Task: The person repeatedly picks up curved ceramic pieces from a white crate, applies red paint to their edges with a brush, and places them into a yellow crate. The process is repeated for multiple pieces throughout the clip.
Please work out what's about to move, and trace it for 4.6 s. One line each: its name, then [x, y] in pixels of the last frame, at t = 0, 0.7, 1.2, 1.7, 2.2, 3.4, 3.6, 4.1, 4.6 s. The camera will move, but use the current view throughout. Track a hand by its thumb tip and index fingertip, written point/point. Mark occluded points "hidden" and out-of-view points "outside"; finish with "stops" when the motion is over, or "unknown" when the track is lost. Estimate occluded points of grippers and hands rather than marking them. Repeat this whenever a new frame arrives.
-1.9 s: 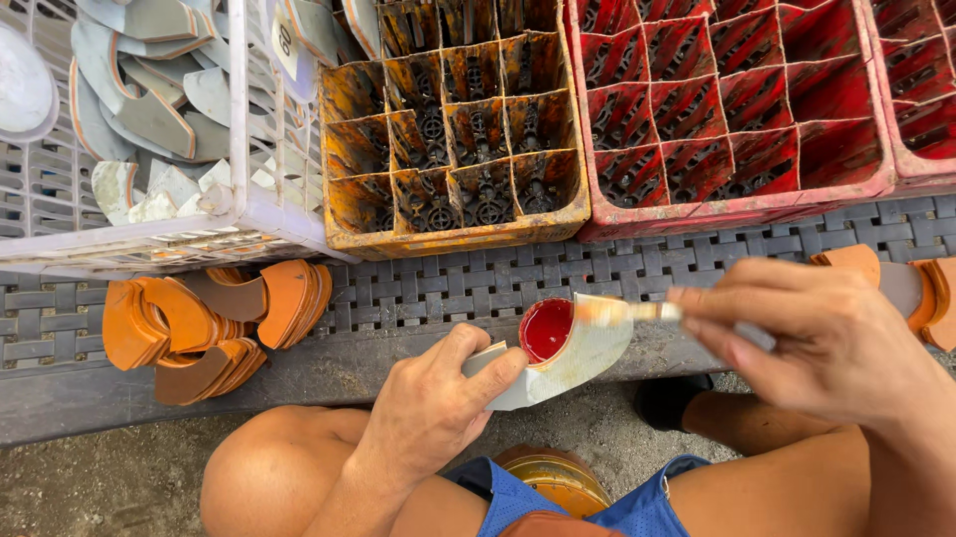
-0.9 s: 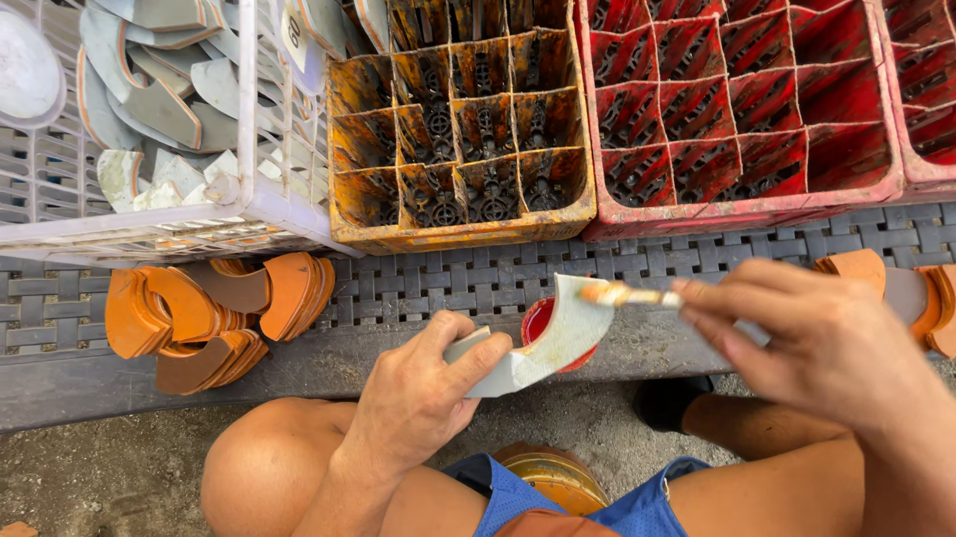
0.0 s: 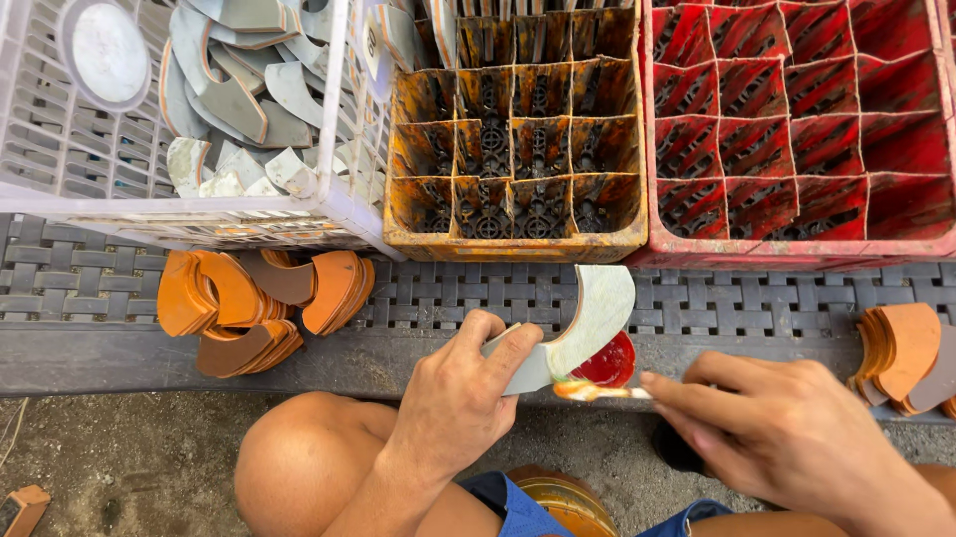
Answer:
toothbrush with green and white handle: [645, 394] [668, 389] [726, 332] [723, 295] [854, 266] [824, 272] [819, 278] [818, 286] [792, 294]
curved gray piece: [569, 349] [563, 348] [575, 356] [582, 376] [404, 86] [442, 27] [446, 26] [448, 30] [451, 34]
left hand: [510, 382]/[533, 330] [507, 375]/[531, 329] [511, 379]/[539, 341] [512, 393]/[550, 359] [398, 134]/[362, 141] [412, 21]/outside [412, 15]/outside [431, 1]/outside [224, 39]/[226, 4]
right hand: [679, 420]/[646, 374] [681, 412]/[653, 372] [739, 354]/[733, 321] [737, 310]/[737, 275] [854, 280]/[866, 242] [834, 286]/[831, 249] [825, 297]/[826, 258] [822, 304]/[820, 267] [795, 312]/[793, 277]

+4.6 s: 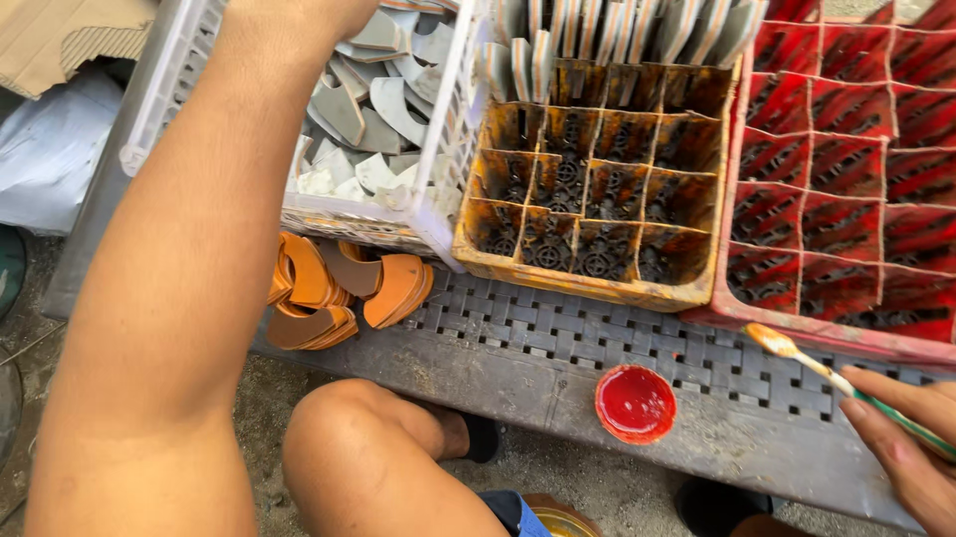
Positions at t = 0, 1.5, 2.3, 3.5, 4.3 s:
toothbrush with green and white handle: [848, 388] [789, 401] [684, 419] [647, 476] [665, 388]
curved gray piece: hidden [323, 135] [514, 345] [509, 345] [563, 388]
left hand: [340, 56]/[347, 25] [382, 143]/[329, 58] [510, 409]/[477, 375] [516, 388]/[505, 387] [565, 440]/[567, 424]
right hand: [848, 407]/[852, 370] [800, 435]/[805, 390] [701, 461]/[697, 422] [658, 516]/[651, 470] [680, 440]/[673, 390]

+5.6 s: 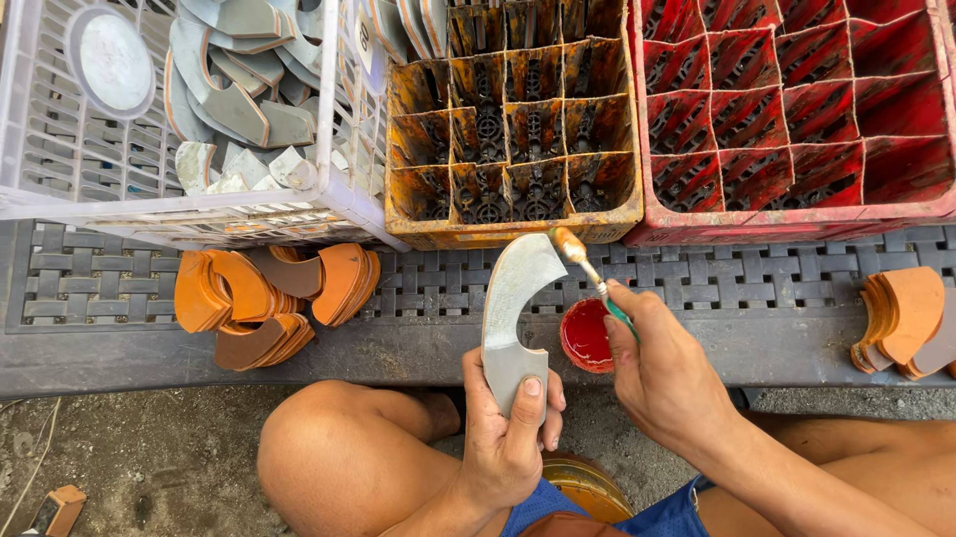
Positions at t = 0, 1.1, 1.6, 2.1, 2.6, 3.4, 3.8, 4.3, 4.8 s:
toothbrush with green and white handle: [602, 288] [605, 314] [606, 348] [650, 336] [711, 291] [680, 302] [680, 307] [626, 328] [637, 356]
curved gray piece: [502, 321] [523, 329] [543, 337] [530, 334] [553, 325] [551, 333] [548, 332] [550, 349] [561, 352]
left hand: [533, 380]/[527, 360] [536, 381]/[537, 356] [551, 388]/[553, 361] [541, 382]/[544, 359] [518, 378]/[508, 311] [514, 365]/[525, 331] [506, 371]/[530, 333] [528, 379]/[517, 341] [525, 381]/[521, 348]
right hand: [608, 333]/[612, 291] [655, 348]/[613, 312] [675, 373]/[620, 338] [704, 360]/[649, 329] [740, 311]/[721, 279] [699, 320]/[688, 289] [697, 319]/[688, 292] [664, 362]/[633, 329] [672, 369]/[645, 331]

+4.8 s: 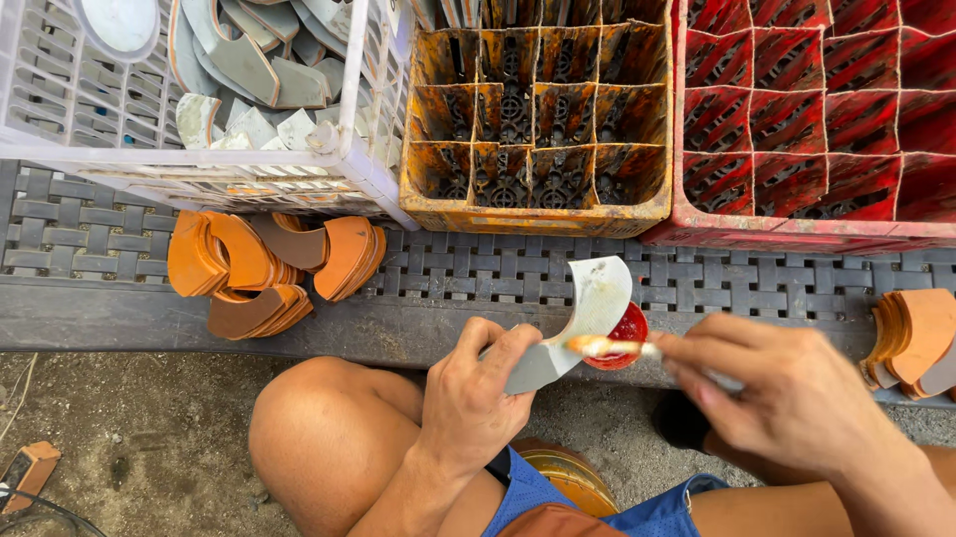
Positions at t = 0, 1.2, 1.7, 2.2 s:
toothbrush with green and white handle: [651, 349] [633, 366] [638, 346] [620, 360]
curved gray piece: [572, 340] [563, 340] [557, 338] [553, 336]
right hand: [686, 365]/[662, 325] [688, 395]/[654, 353] [670, 382]/[645, 346] [665, 394]/[637, 358]

